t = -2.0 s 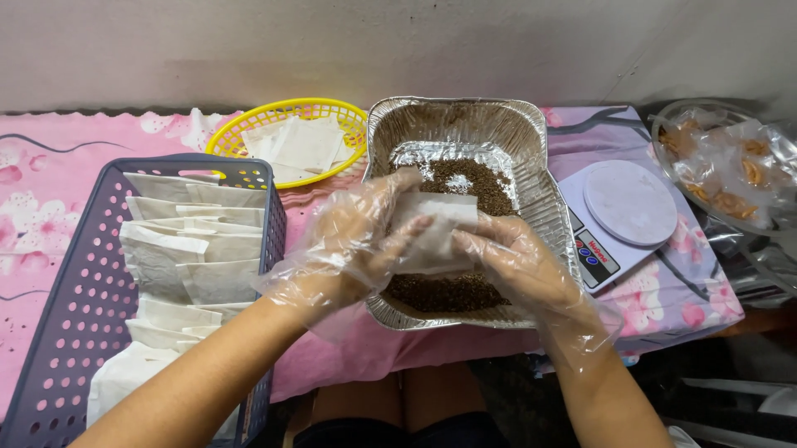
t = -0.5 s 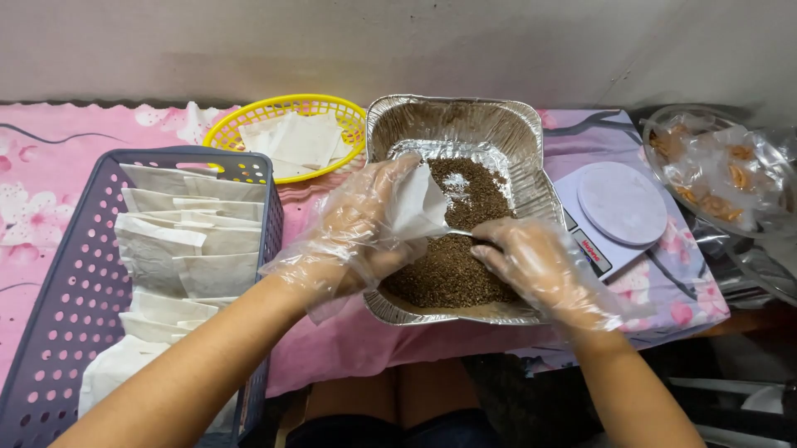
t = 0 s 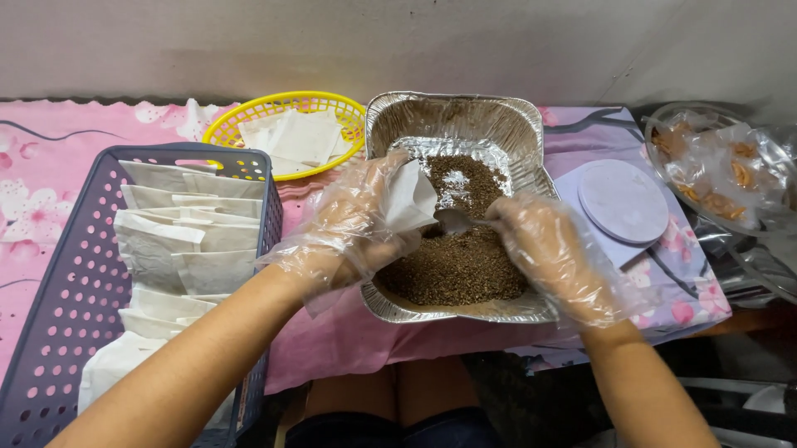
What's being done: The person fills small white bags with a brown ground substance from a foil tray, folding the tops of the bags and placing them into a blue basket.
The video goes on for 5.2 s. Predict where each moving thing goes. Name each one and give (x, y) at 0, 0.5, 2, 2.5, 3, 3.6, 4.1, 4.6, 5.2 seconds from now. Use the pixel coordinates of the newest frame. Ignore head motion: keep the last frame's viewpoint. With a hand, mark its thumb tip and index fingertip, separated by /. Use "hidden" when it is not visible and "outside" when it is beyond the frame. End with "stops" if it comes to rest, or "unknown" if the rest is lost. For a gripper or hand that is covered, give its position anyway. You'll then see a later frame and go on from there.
metal spoon: (479, 223) (468, 243) (443, 187) (490, 195) (491, 202) (475, 195) (465, 171) (488, 212) (486, 223)
left hand: (413, 244)/(403, 154) (415, 249)/(401, 161) (416, 237)/(423, 187) (407, 231)/(408, 170) (403, 236)/(413, 179) (414, 226)/(425, 178) (417, 247)/(416, 170) (413, 235)/(425, 163) (407, 227)/(420, 173)
right hand: (488, 222)/(482, 222) (474, 234)/(467, 232) (490, 191)/(476, 185) (573, 178)/(512, 177) (508, 200)/(496, 195) (493, 193)/(483, 182) (543, 174)/(531, 197) (498, 209)/(492, 203) (430, 192)/(415, 181)

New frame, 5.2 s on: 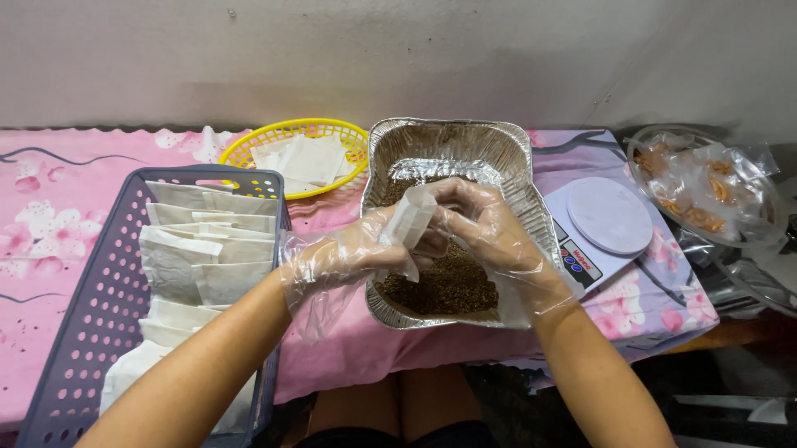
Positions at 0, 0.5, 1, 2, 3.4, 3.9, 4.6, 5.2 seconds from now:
white filter bag: (408, 221) (428, 206) (434, 199) (433, 218) (423, 222) (431, 238) (408, 217) (287, 247)
left hand: (409, 237)/(420, 189) (410, 213)/(425, 189) (415, 202)/(421, 202) (402, 191)/(414, 182) (396, 189)/(405, 181) (400, 200)/(404, 200) (414, 216)/(417, 236) (269, 247)/(293, 246)
right hand: (430, 204)/(416, 195) (465, 198)/(455, 192) (467, 191)/(459, 184) (474, 206)/(464, 189) (445, 203)/(442, 200) (460, 220)/(464, 224) (406, 240)/(418, 247) (258, 307)/(259, 294)

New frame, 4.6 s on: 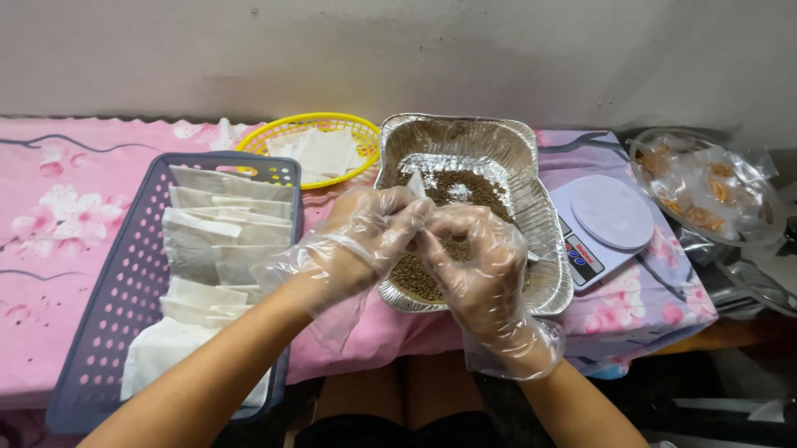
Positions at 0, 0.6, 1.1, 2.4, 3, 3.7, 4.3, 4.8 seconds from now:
white filter bag: (417, 205) (280, 238) (186, 265) (193, 267) (203, 265) stops
white filter bag: hidden hidden hidden hidden hidden (322, 152) (337, 138) (436, 186)
left hand: (423, 203)/(425, 224) (287, 229)/(308, 230) (222, 262)/(209, 253) (184, 259)/(177, 248) (281, 175)/(266, 162) (304, 151)/(298, 142) (330, 135)/(323, 131) (404, 161)/(403, 171)
right hand: (417, 223)/(428, 230) (277, 281)/(278, 270) (188, 267)/(187, 252) (211, 261)/(238, 265) (311, 152)/(305, 151) (329, 163)/(333, 139) (355, 133)/(352, 129) (466, 178)/(463, 180)

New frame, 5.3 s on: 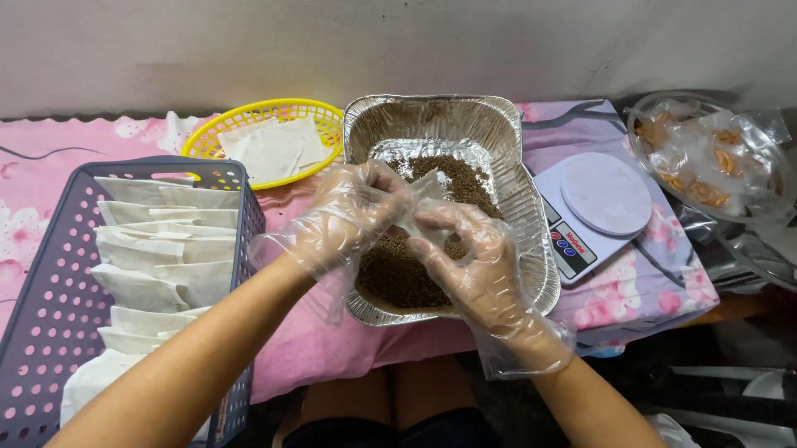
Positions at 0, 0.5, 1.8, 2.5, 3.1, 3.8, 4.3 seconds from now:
white filter bag: (421, 207) (418, 231) (399, 256) (397, 245) (393, 277) (404, 237) (408, 221)
left hand: (413, 193)/(406, 192) (411, 203)/(395, 191) (400, 230)/(393, 200) (392, 226)/(397, 197) (385, 229)/(399, 205) (402, 250)/(407, 201) (383, 214)/(397, 209)
right hand: (408, 230)/(418, 208) (416, 228)/(409, 229) (407, 229)/(395, 230) (418, 241)/(397, 221) (402, 273)/(389, 273) (405, 214)/(426, 209) (423, 209)/(425, 214)

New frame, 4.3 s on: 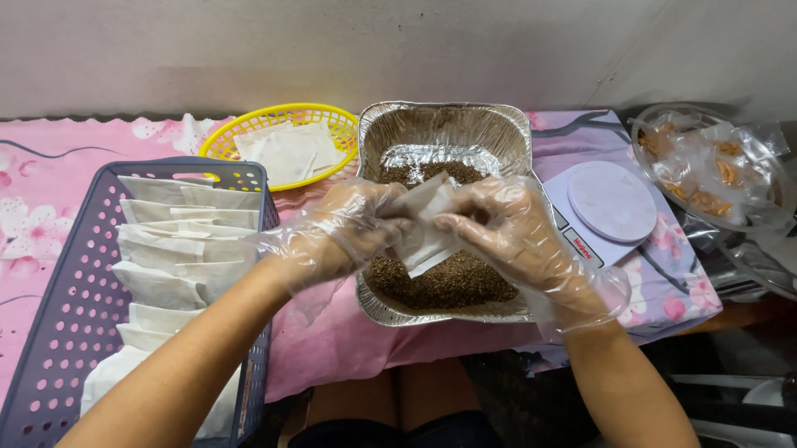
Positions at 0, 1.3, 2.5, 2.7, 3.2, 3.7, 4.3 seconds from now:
metal spoon: hidden hidden (441, 238) (463, 220) (477, 216) (434, 223) (457, 195)
white filter bag: (423, 224) (408, 199) (397, 202) (399, 206) (404, 209) (415, 220) (405, 211)
left hand: (398, 217)/(411, 212) (431, 228)/(410, 156) (406, 243)/(392, 158) (407, 246)/(393, 161) (411, 257)/(399, 168) (410, 263)/(412, 185) (406, 252)/(414, 199)
right hand: (440, 212)/(440, 218) (435, 208)/(431, 207) (453, 235)/(450, 233) (476, 216)/(469, 210) (503, 208)/(493, 200) (495, 173)/(443, 203) (500, 187)/(494, 177)

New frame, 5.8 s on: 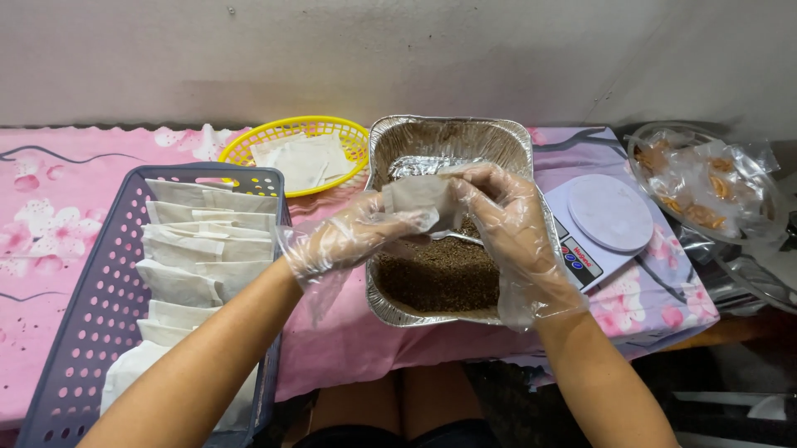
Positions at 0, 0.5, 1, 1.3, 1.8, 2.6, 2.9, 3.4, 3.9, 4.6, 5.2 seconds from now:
white filter bag: (420, 203) (432, 185) (420, 194) (433, 194) (434, 200) (429, 213) (427, 213) (430, 218) (426, 226) (432, 229) (426, 227)
left hand: (413, 226)/(439, 201) (423, 206)/(429, 208) (424, 221)/(432, 221) (421, 220)/(427, 220) (417, 214)/(424, 208) (416, 208)/(427, 200) (415, 202)/(422, 192) (411, 200)/(420, 188) (410, 205)/(419, 190) (410, 215)/(419, 197) (414, 198)/(423, 185)
right hand: (450, 183)/(450, 179) (457, 193)/(452, 198) (444, 201)/(441, 193) (436, 220)/(436, 208) (449, 216)/(445, 210) (464, 197)/(460, 191) (458, 198)/(455, 187) (466, 201)/(463, 185) (462, 207)/(460, 191) (475, 211)/(468, 195) (458, 207)/(444, 184)

